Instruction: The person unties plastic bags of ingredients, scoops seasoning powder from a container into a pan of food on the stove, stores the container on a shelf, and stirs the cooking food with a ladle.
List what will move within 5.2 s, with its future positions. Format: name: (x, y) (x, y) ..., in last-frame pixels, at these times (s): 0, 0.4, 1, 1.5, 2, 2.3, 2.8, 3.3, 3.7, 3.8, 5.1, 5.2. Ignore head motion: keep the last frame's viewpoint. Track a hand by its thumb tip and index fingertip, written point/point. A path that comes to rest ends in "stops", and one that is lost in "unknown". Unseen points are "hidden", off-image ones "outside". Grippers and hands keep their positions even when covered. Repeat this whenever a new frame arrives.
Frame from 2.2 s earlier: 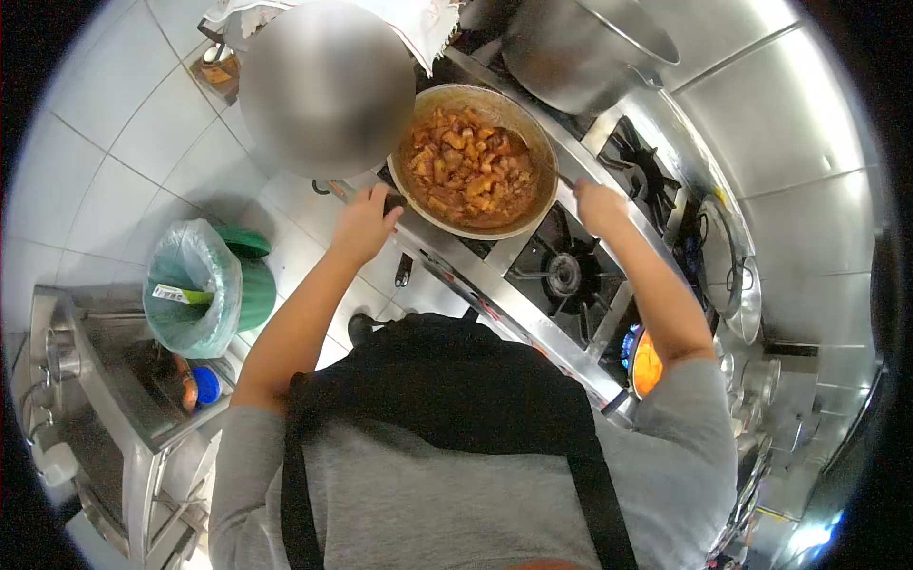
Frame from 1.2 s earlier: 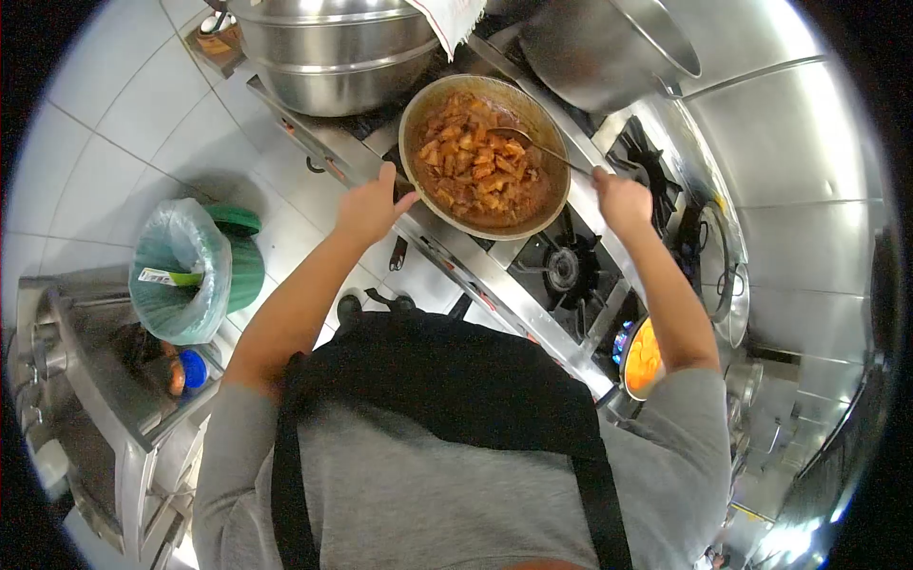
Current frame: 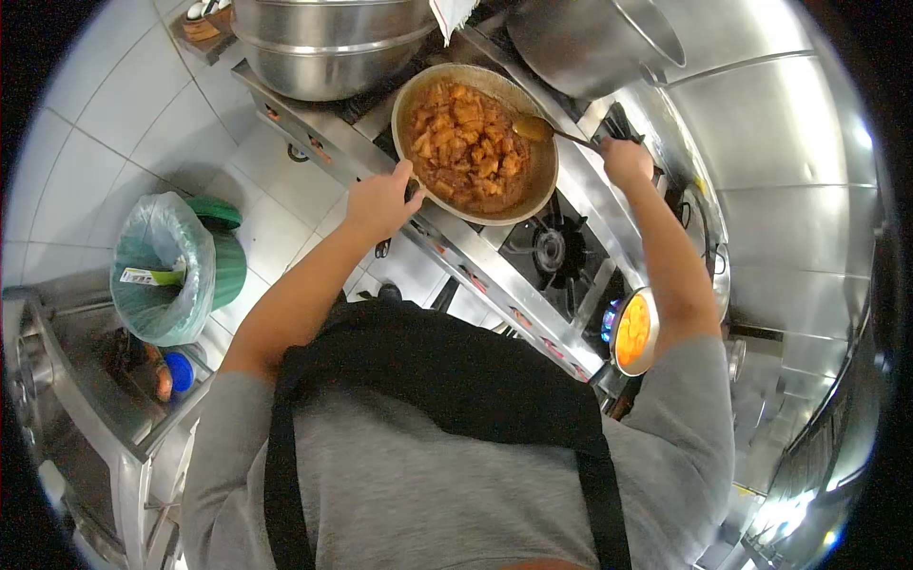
frying pan of browned meat: (475, 144) (478, 143) (480, 150) (474, 147) (477, 151) (483, 147) (490, 147) (485, 147) (479, 151) (480, 151) (489, 155) (490, 155)
long metal ladle: (562, 135) (528, 155) (575, 165) (511, 187) (564, 122) (562, 136) (549, 121) (514, 107) (466, 137) (467, 151) (557, 191) (565, 212)
left hand: (419, 194)/(403, 175) (410, 185)/(396, 164) (419, 192)/(400, 174) (419, 198)/(407, 177) (415, 193)/(403, 171) (406, 183)/(389, 157) (403, 181)/(386, 155) (407, 182)/(388, 158) (412, 191)/(392, 165) stops
right hand: (609, 153)/(607, 153) (550, 167)/(552, 159) (614, 172)/(614, 171) (515, 192)/(519, 183) (614, 129)/(612, 129) (595, 147)/(596, 139) (604, 131)/(602, 124) (561, 111)/(550, 109) (507, 151)/(511, 152) (499, 163)/(502, 165) (595, 242)/(588, 218) (600, 266)/(595, 242)

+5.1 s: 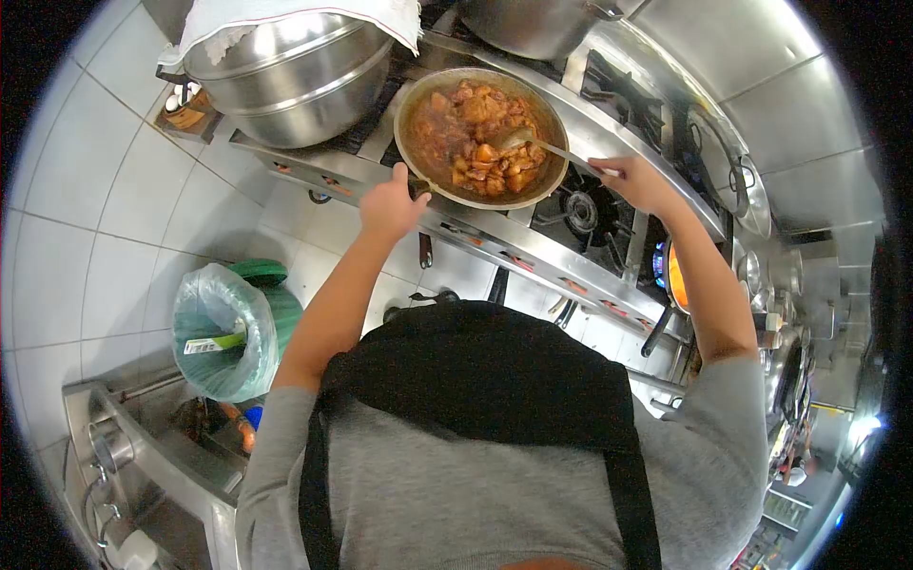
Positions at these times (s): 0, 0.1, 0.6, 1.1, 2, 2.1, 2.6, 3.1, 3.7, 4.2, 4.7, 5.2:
long metal ladle: (553, 150) (568, 166) (567, 152) (546, 88) (567, 111) (567, 127) (542, 123) (542, 156) (528, 166) (516, 120) (503, 103) (504, 99)
left hand: (429, 196)/(401, 180) (429, 196)/(401, 180) (420, 191)/(396, 174) (402, 181)/(383, 160) (412, 186)/(390, 168) (413, 186)/(392, 167) (426, 194)/(400, 177) (448, 205)/(425, 186) (443, 203)/(426, 179) (415, 186)/(400, 166) (414, 185)/(391, 166) (400, 175)/(373, 157)
right hand: (606, 185)/(592, 165) (618, 206)/(606, 186) (595, 168)/(583, 158) (563, 90)/(561, 87) (604, 109)/(603, 110) (593, 127)/(593, 126) (575, 136)/(565, 127) (607, 194)/(581, 170) (564, 195)/(554, 180) (560, 139)/(546, 131) (538, 104)/(538, 97) (547, 105)/(541, 95)

